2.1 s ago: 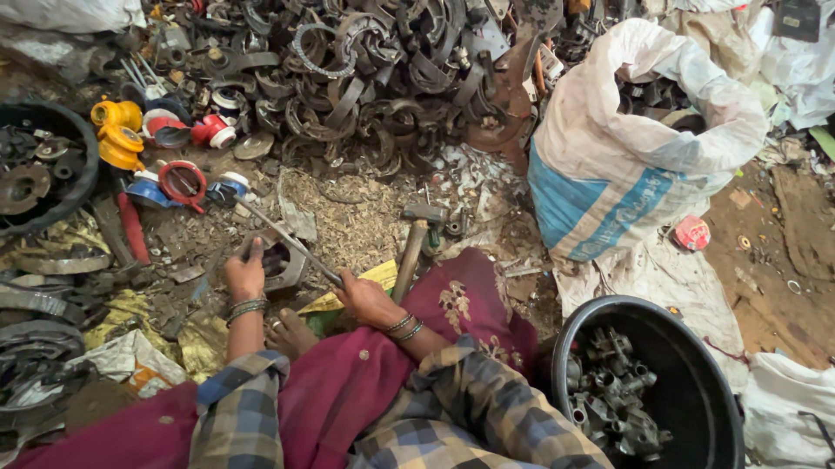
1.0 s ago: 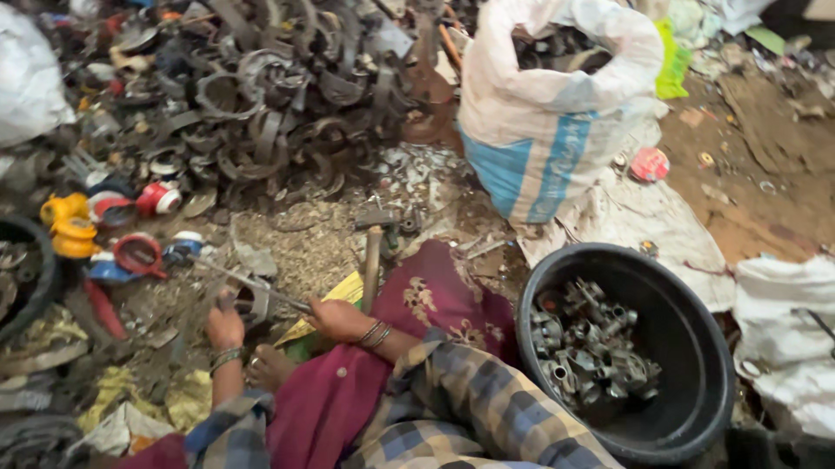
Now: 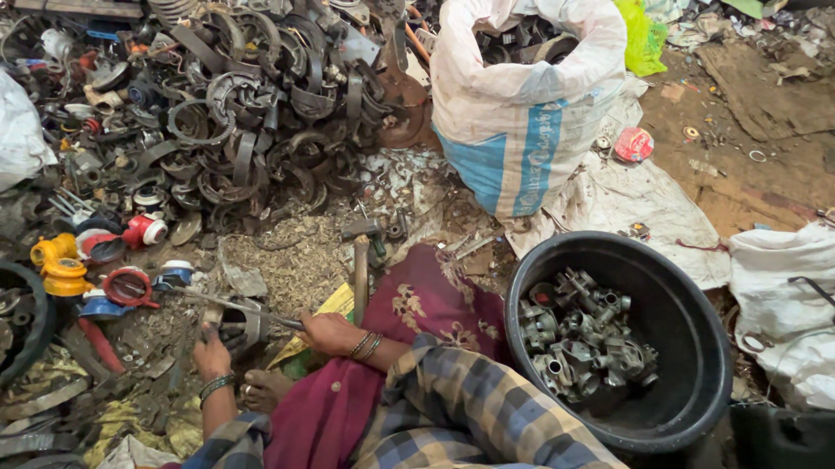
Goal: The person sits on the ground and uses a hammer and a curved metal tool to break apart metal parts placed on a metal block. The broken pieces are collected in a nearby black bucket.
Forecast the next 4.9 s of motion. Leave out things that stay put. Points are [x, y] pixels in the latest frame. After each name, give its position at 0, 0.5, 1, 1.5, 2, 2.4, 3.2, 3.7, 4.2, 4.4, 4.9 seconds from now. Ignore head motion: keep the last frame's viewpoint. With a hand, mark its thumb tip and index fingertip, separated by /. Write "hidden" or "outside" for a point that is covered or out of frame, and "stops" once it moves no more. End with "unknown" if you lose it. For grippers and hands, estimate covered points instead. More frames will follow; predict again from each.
long curved metal blade tool: [244, 309] [245, 309] [251, 328] [198, 313] [196, 329] [252, 213] [245, 301] [196, 279] [279, 199] [207, 319] [196, 279]
curved brake shoe with tan lining: [211, 318] [212, 319] [190, 333] [195, 341] [187, 335] [197, 328] [187, 329] [200, 328] [196, 331] [192, 334] [198, 323]
left hand: [214, 312]/[212, 336] [215, 310]/[210, 332] [185, 328]/[187, 330] [189, 338]/[190, 344] [190, 329]/[188, 332] [195, 327]/[196, 334] [184, 332]/[187, 334] [198, 332]/[200, 334] [190, 332]/[192, 335] [192, 330]/[192, 335] [197, 327]/[200, 331]
right hand: [299, 335]/[308, 324] [298, 336]/[309, 323] [300, 351]/[297, 332] [254, 365]/[255, 348] [258, 364]/[263, 347] [239, 327]/[236, 323] [287, 339]/[289, 325] [256, 346]/[257, 334] [239, 324]/[245, 315] [266, 351]/[270, 341] [250, 334]/[254, 330]

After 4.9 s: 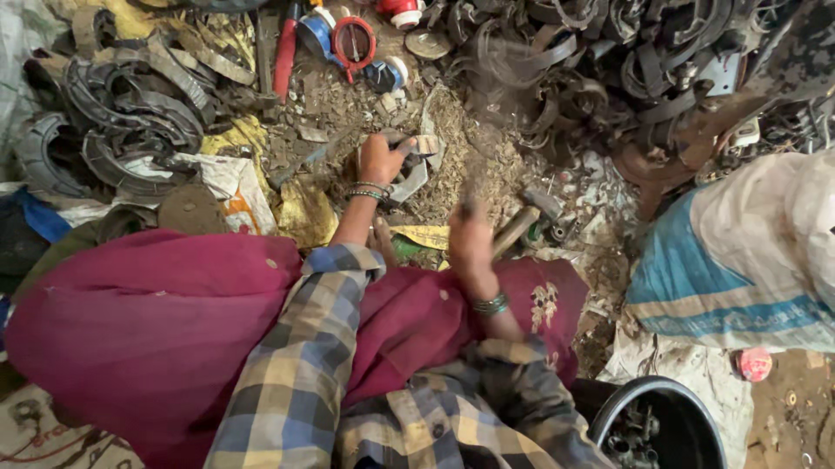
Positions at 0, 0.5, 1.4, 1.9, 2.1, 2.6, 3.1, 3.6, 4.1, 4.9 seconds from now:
long curved metal blade tool: [483, 130] [661, 184] [465, 138] [440, 155] [514, 103] [466, 137] [435, 160] [600, 135] [680, 227] [436, 155]
right hand: [461, 210]/[467, 210] [496, 204]/[511, 197] [454, 217]/[471, 209] [447, 224]/[456, 215] [477, 207]/[488, 204] [450, 222]/[463, 218] [441, 228]/[452, 224] [484, 202]/[490, 200] [533, 203]/[533, 198] [438, 225]/[446, 220]

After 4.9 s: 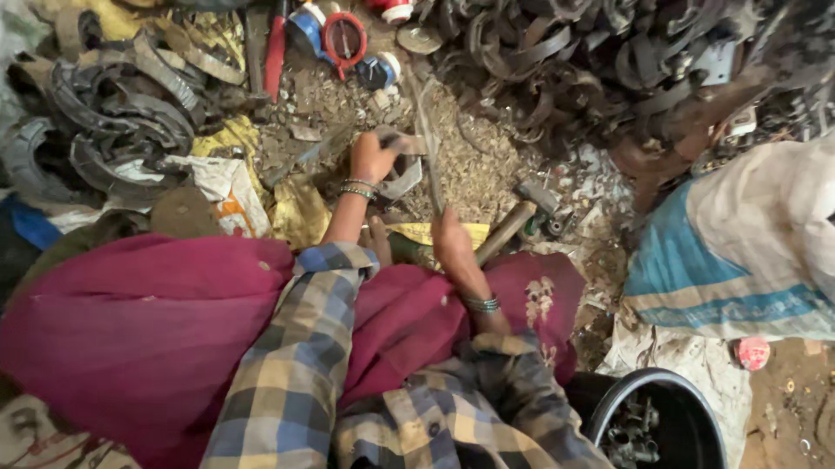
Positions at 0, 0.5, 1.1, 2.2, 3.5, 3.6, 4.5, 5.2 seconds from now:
long curved metal blade tool: [429, 146] [664, 189] [673, 181] [630, 114] [671, 136] [666, 183] [471, 113] [528, 91]
right hand: [434, 218]/[442, 212] [508, 187]/[508, 185] [528, 190]/[532, 186] [506, 193]/[509, 187] [518, 188]/[518, 186] [504, 190]/[507, 187] [448, 204]/[462, 202] [474, 190]/[482, 190]

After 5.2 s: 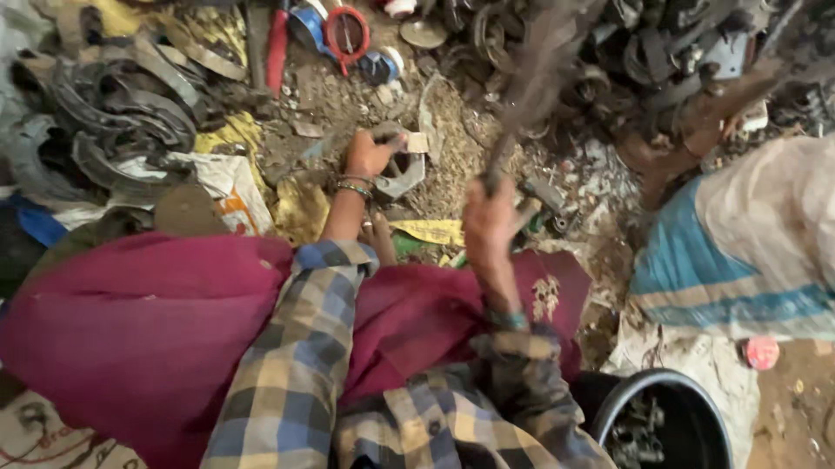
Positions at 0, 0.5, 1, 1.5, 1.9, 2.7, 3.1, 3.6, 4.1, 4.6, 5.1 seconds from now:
long curved metal blade tool: [528, 91] [463, 137] [433, 149] [684, 216] [459, 130] [420, 162] [472, 149] [502, 117] [456, 155] [425, 167] [604, 159]
curved brake shoe with tan lining: [404, 141] [403, 145] [399, 143] [402, 145] [390, 145] [389, 157] [402, 168] [403, 167] [404, 175] [397, 171] [404, 173]
left hand: [404, 143]/[395, 140] [400, 136]/[392, 134] [397, 145]/[389, 145] [399, 145]/[393, 144] [382, 149]/[375, 156] [390, 168]/[373, 167] [386, 171]/[385, 174] [385, 170]/[385, 173] [386, 166]/[386, 172] [388, 172]/[386, 177] [390, 175]/[392, 178]
right hand: [475, 191]/[483, 191] [446, 209]/[459, 206] [436, 210]/[448, 210] [531, 179]/[530, 172] [446, 218]/[459, 214] [432, 228]/[445, 227] [447, 221]/[458, 215] [465, 212]/[467, 212] [447, 226]/[457, 224] [429, 228]/[443, 223] [476, 194]/[480, 194]

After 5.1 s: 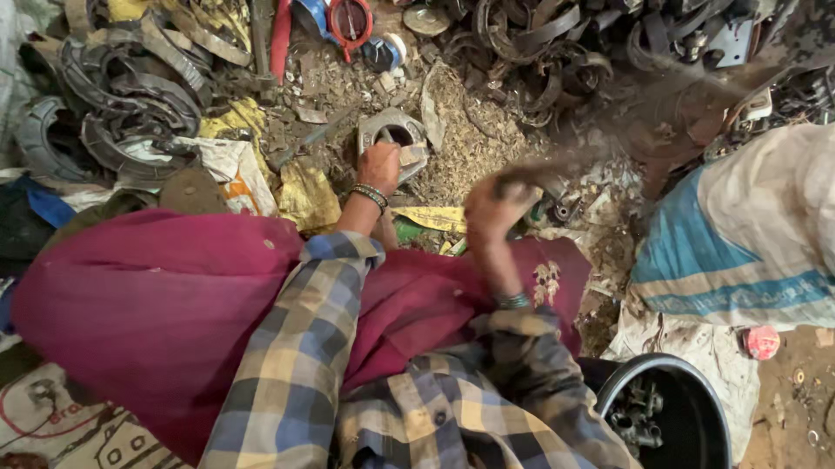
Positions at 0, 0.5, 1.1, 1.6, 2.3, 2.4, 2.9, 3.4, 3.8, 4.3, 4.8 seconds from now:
long curved metal blade tool: [607, 137] [690, 167] [698, 150] [564, 86] [682, 121] [673, 189] [631, 88] [470, 84] [429, 144] [655, 112] [489, 124]
right hand: [476, 173]/[480, 174] [546, 168]/[543, 168] [540, 161]/[533, 159] [498, 171]/[502, 168] [522, 164]/[526, 157] [527, 180]/[526, 172] [520, 165]/[519, 162] [459, 181]/[467, 179] [437, 198]/[448, 195] [501, 160]/[500, 159] [455, 199]/[458, 202]

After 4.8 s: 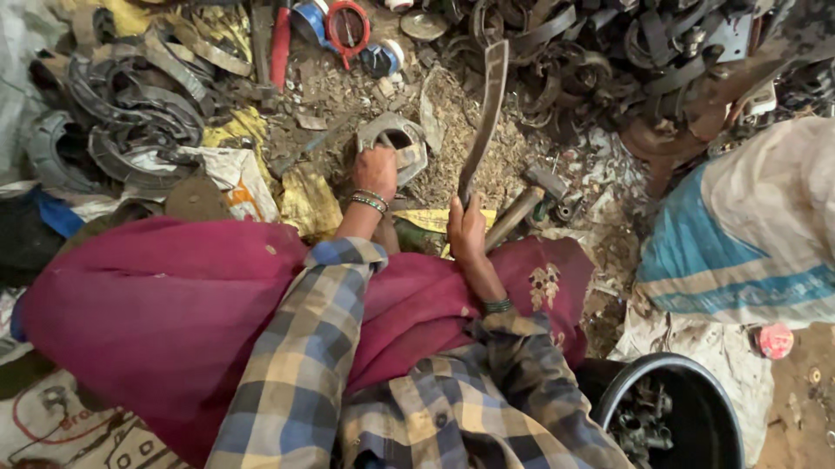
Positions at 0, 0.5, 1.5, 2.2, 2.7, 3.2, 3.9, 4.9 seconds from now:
long curved metal blade tool: [487, 124] [469, 122] [504, 141] [441, 145] [435, 158] [425, 157] [425, 160] [432, 132]
curved brake shoe with tan lining: [402, 155] [403, 156] [406, 163] [408, 157] [402, 150] [396, 158] [408, 171] [407, 163]
left hand: [384, 156]/[384, 162] [389, 159]/[388, 165] [399, 166]/[395, 173] [394, 154]/[391, 160] [395, 168]/[384, 147] [404, 161]/[396, 146] [407, 141]/[390, 170] [398, 139]/[386, 165]
right hand: [454, 199]/[458, 203] [451, 207]/[460, 203] [456, 205]/[466, 203] [433, 221]/[428, 212] [440, 219]/[452, 217] [431, 222]/[443, 218] [434, 222]/[445, 217] [433, 213]/[445, 206]

